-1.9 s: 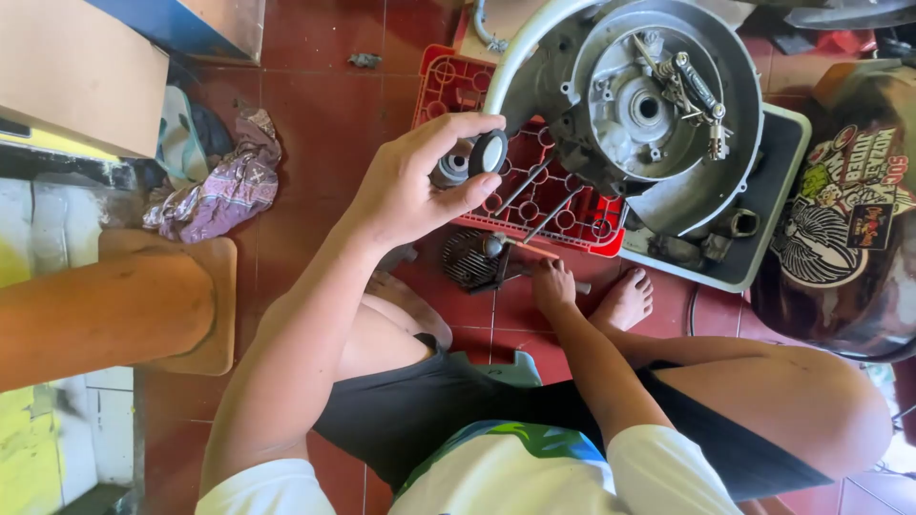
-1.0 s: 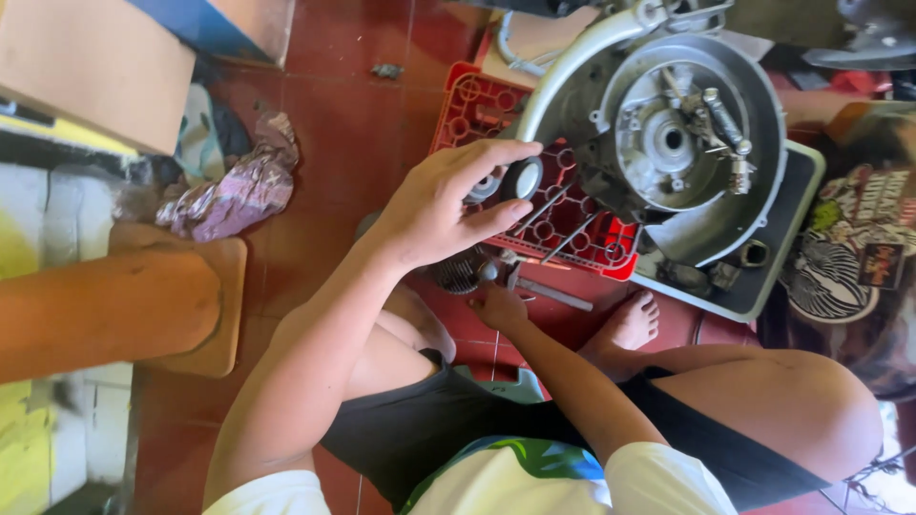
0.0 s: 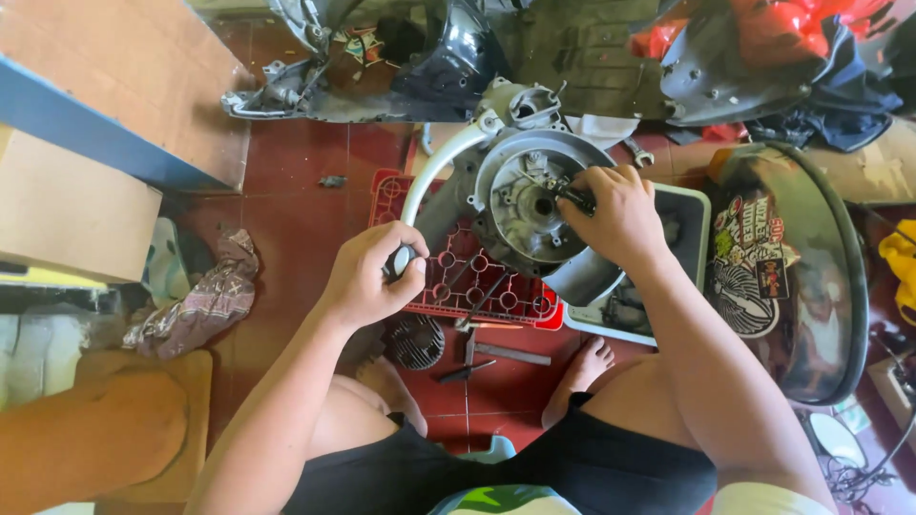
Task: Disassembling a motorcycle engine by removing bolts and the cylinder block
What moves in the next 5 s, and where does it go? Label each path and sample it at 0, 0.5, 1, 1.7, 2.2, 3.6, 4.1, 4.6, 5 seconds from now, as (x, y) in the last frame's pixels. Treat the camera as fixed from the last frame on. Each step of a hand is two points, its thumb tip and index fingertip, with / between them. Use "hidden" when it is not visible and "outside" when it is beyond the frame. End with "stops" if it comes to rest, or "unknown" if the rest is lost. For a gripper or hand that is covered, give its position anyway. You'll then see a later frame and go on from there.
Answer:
grey engine crankcase with kick-start lever: (531, 203) (516, 203) (498, 201) (491, 194) (495, 190) (498, 197) (496, 198) (489, 197) (499, 197)
folding hex key multi-tool: (577, 196) (582, 179) (559, 191) (555, 187) (550, 191) (562, 184) (576, 186) (565, 186) (567, 188)
right hand: (562, 209)/(579, 191) (570, 187)/(576, 168) (544, 204)/(542, 167) (539, 197)/(539, 166) (538, 199)/(534, 168) (542, 190)/(542, 162) (561, 191)/(556, 165) (549, 189)/(546, 170) (549, 185)/(545, 167)

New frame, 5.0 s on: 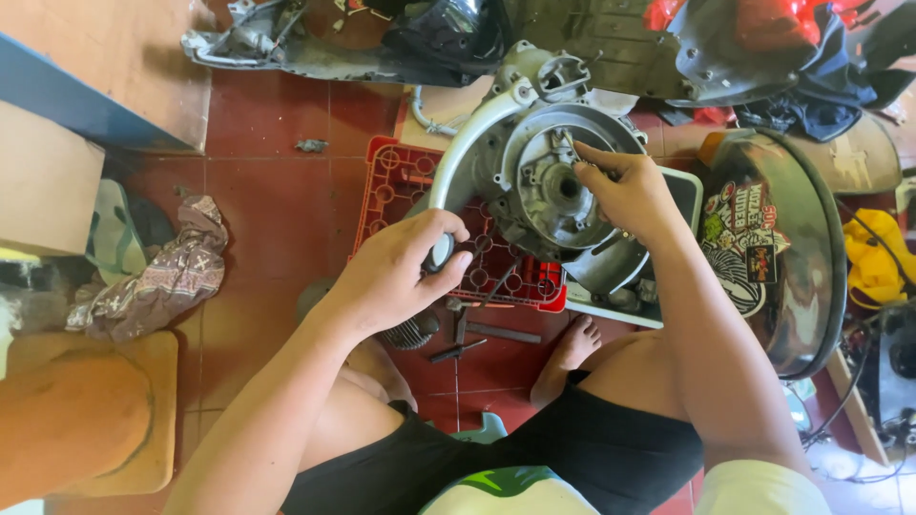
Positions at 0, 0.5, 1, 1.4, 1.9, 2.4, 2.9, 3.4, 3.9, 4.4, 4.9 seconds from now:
right hand: (585, 169)/(578, 148) (585, 173)/(578, 152) (591, 172)/(582, 156) (594, 175)/(584, 158) (595, 196)/(581, 151) (600, 187)/(582, 149) (595, 199)/(573, 152) (584, 200)/(569, 157) (586, 190)/(574, 151) stops

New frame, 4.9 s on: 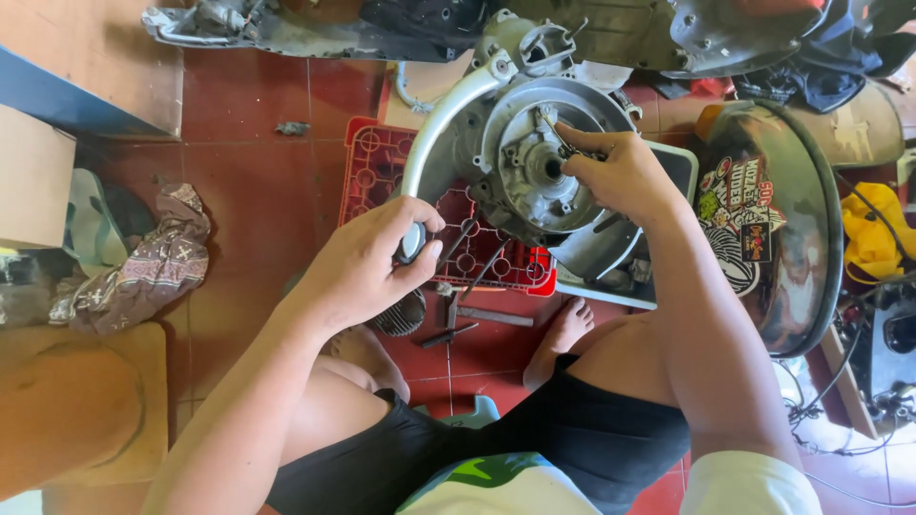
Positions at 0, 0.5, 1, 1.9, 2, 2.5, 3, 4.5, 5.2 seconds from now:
right hand: (574, 168)/(564, 133) (579, 164)/(568, 128) (578, 167)/(568, 130) (571, 174)/(565, 136) (571, 167)/(568, 138) (581, 186)/(564, 132) (581, 172)/(572, 132) (584, 168)/(572, 124) (585, 162)/(573, 123)

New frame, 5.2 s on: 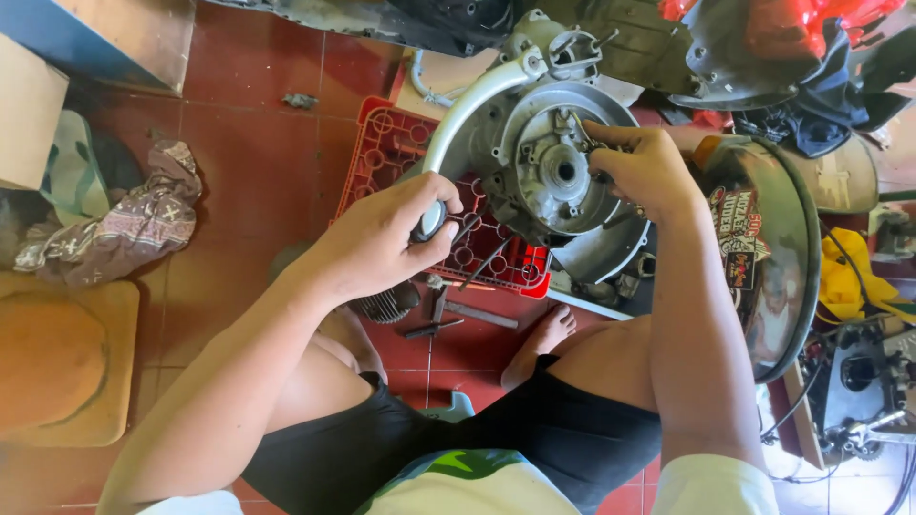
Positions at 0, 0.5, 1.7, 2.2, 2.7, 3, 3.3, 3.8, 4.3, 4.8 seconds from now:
folding hex key multi-tool: (608, 147) (607, 149) (599, 159) (580, 159) (579, 158) (580, 158) (583, 157) (583, 157) (580, 158) (572, 159)
right hand: (596, 167)/(588, 127) (595, 171)/(587, 132) (590, 183)/(578, 135) (576, 173)/(566, 128) stops

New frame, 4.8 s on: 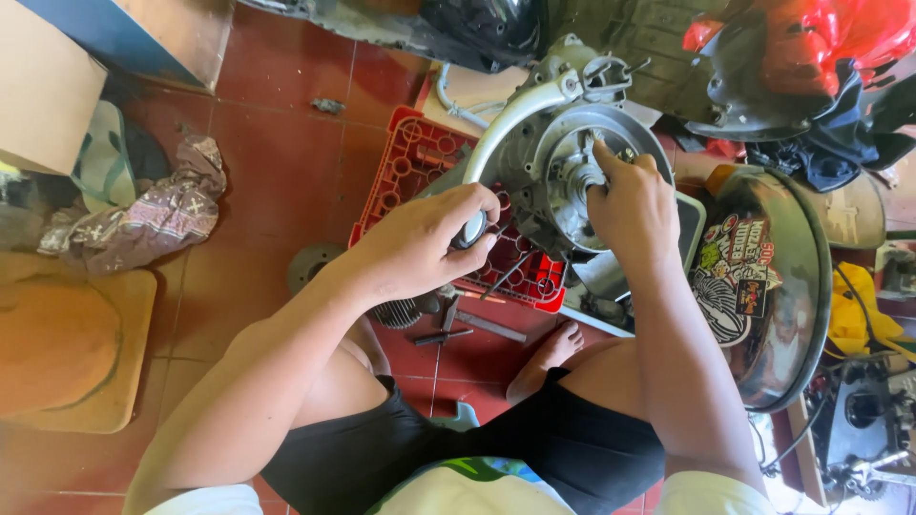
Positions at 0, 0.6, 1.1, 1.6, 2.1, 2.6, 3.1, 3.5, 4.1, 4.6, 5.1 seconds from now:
grey engine crankcase with kick-start lever: (578, 185) (593, 186) (597, 180) (595, 179) (600, 181) (606, 181) (573, 202) (581, 219) (586, 201) (583, 186) (614, 191)
folding hex key multi-tool: (598, 179) (610, 184) (599, 175) (601, 176) (631, 181) (615, 169) (627, 188) (622, 220) (678, 232) stops
left hand: (490, 240)/(496, 218) (490, 240)/(493, 220) (491, 242)/(495, 220) (490, 243)/(494, 221) (488, 245)/(489, 222) (487, 246)/(489, 226) (490, 246)/(488, 229) (486, 234)/(484, 222) (453, 279)/(410, 190) (454, 221)/(426, 203) (471, 221)/(446, 203)
right hand: (603, 191)/(595, 148) (605, 197)/(598, 154) (602, 191)/(591, 150) (604, 190)/(593, 150) (622, 195)/(614, 149) (613, 184)/(605, 139) (612, 195)/(637, 143) (601, 222)/(621, 171) (708, 172)/(668, 180) (657, 158)/(649, 167) (697, 164)/(679, 177)

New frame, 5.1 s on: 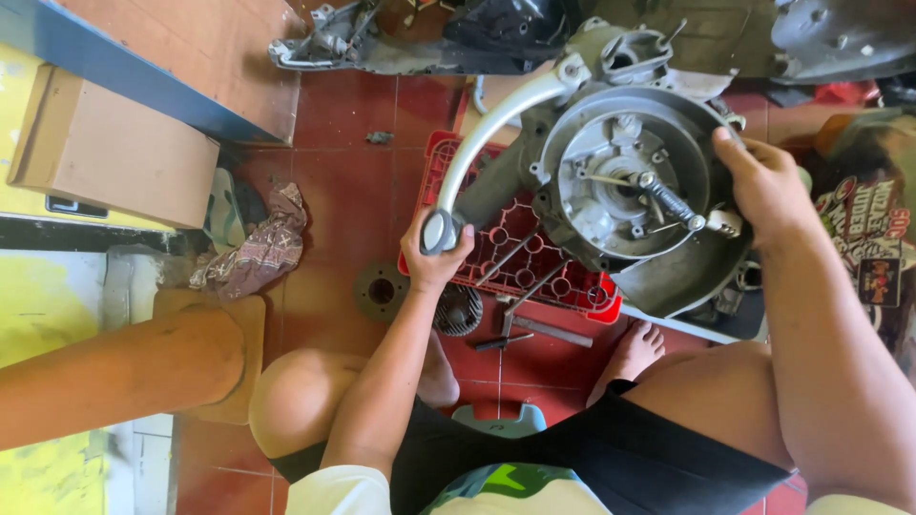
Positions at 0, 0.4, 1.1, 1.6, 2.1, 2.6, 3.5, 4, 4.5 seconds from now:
grey engine crankcase with kick-start lever: (618, 177) (630, 180) (644, 185) (636, 189) (613, 198) (603, 210) (615, 190) (623, 176) (625, 173)
left hand: (469, 229)/(446, 214) (464, 217)/(453, 196) (458, 164)/(445, 141) (478, 144)/(467, 122) (475, 169)/(458, 136) (473, 182)/(461, 144) (477, 178)/(459, 142) (479, 181)/(459, 146) (480, 177)/(464, 137)
right hand: (718, 131)/(707, 148) (748, 137)/(726, 173) (816, 168)/(789, 231) (778, 202)/(727, 237) (733, 226)/(698, 244) (711, 242)/(686, 252) (720, 205)/(704, 223) (711, 176)/(713, 200) (720, 171)/(727, 180)

